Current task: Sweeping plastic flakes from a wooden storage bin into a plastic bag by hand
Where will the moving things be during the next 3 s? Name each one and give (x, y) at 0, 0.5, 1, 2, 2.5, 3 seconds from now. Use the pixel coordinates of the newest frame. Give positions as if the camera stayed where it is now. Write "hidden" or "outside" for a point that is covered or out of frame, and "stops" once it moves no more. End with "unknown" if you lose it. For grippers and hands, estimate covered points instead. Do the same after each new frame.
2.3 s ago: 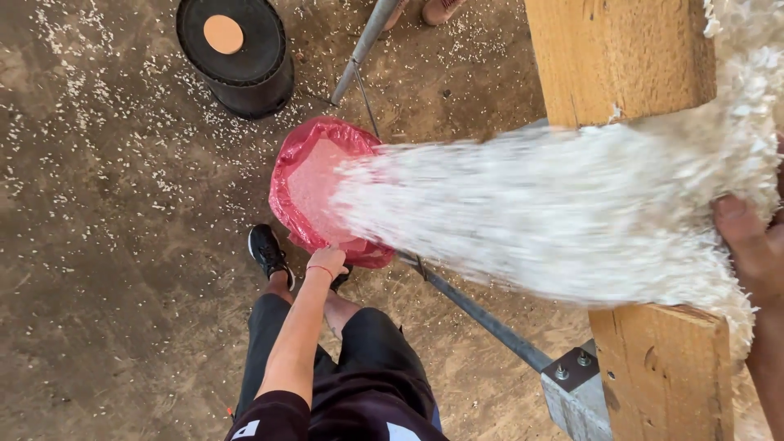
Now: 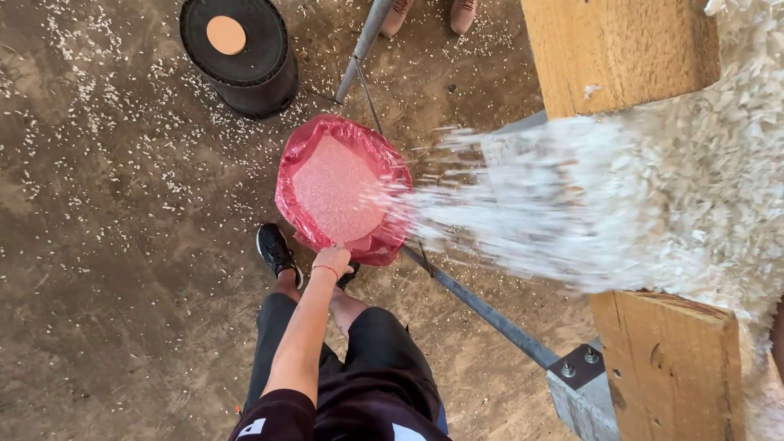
white plastic flakes: hidden hidden (644, 200) (676, 209) (676, 209) (687, 206)

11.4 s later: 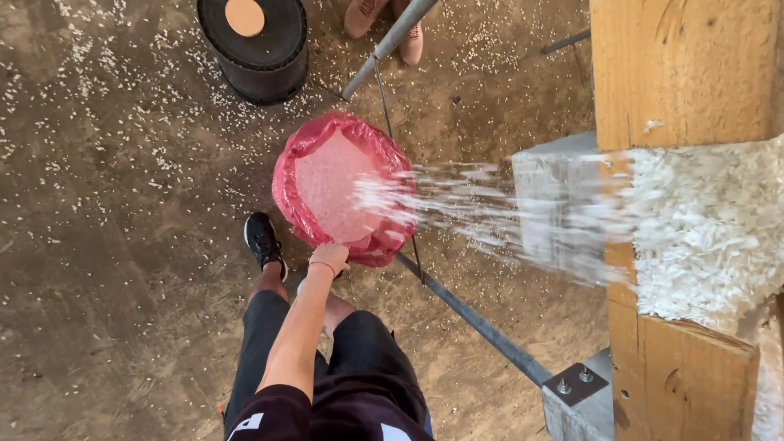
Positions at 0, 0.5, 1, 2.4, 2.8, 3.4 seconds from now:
white plastic flakes: hidden hidden (648, 228) (670, 247) (670, 247) (702, 239)

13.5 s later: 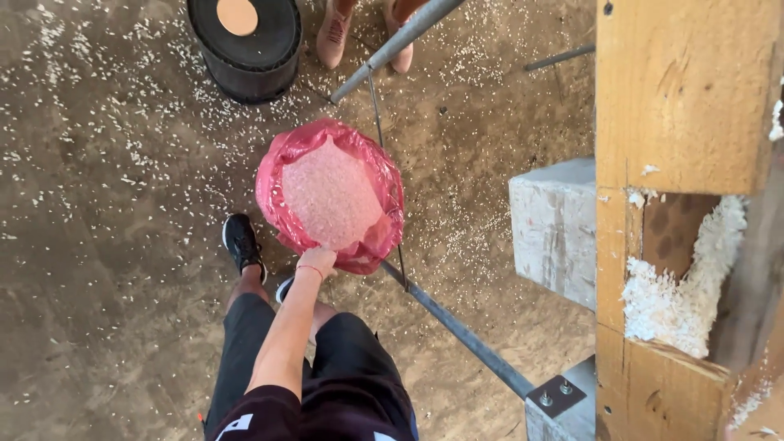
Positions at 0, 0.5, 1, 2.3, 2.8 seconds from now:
white plastic flakes: (680, 294) (680, 294) (680, 294) (647, 271) (648, 255)

